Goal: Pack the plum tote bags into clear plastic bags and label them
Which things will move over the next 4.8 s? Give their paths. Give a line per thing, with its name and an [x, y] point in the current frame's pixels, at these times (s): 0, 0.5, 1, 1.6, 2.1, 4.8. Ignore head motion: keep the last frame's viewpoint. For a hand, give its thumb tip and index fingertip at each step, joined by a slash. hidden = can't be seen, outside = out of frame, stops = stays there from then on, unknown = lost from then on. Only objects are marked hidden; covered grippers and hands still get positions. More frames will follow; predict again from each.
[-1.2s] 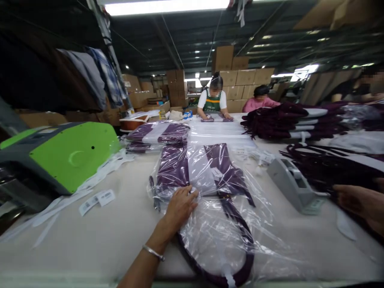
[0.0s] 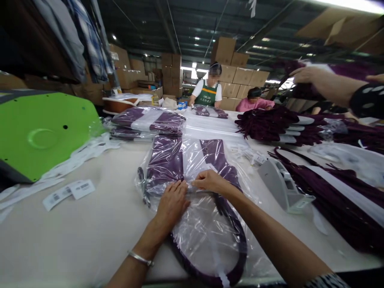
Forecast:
plum tote bag in clear plastic bag: [193, 192] [192, 191] [192, 193] [192, 191] [193, 195] [207, 210]
left hand: [186, 200]/[187, 185] [185, 200]/[187, 186] [185, 196]/[187, 183] [154, 172]/[147, 171] [167, 155]/[171, 148] [168, 285]/[177, 274]
right hand: [192, 184]/[197, 189] [197, 184]/[205, 179] [198, 171]/[206, 160] [232, 180]/[242, 184] [241, 207]/[245, 213] outside

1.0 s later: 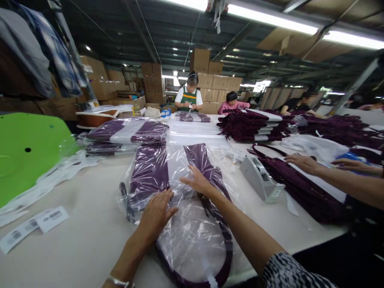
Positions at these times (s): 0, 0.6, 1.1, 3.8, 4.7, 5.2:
plum tote bag in clear plastic bag: [179, 200] [180, 198] [180, 202] [190, 215] [180, 205] [187, 195]
left hand: [172, 204]/[173, 191] [138, 185]/[131, 185] [151, 165]/[155, 157] outside outside [131, 259]/[129, 268]
right hand: [184, 177]/[191, 165] [217, 181]/[226, 183] [226, 206]/[230, 211] outside [167, 227]/[167, 226] [172, 195]/[179, 197]

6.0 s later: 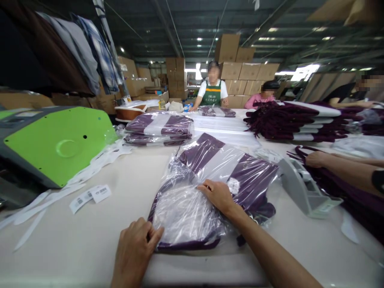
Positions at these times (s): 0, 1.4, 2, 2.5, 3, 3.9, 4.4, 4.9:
piece of clear tape: hidden hidden hidden hidden hidden [326, 189] [346, 214] [263, 197]
left hand: [163, 226]/[152, 239] [199, 184]/[202, 184] [208, 185]/[204, 185] [201, 182]/[201, 184] [199, 183]/[200, 186] [200, 183]/[198, 184] [200, 183]/[198, 185] [197, 183]/[198, 184]
right hand: [200, 185]/[204, 190] [202, 186]/[208, 185] [204, 181]/[209, 184] [205, 184]/[208, 183] [249, 229]/[249, 222] [326, 188]/[328, 194] [355, 212]/[356, 216] unknown

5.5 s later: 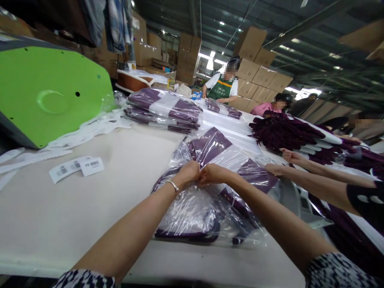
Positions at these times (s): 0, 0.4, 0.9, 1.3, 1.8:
left hand: [199, 177]/[198, 177] [198, 179]/[198, 177] [199, 178]/[199, 178] [180, 177]/[182, 176] [140, 219]/[140, 203]
right hand: [202, 185]/[205, 185] [201, 183]/[203, 174] [206, 178]/[209, 170] [201, 180]/[207, 169] [205, 176]/[209, 170]

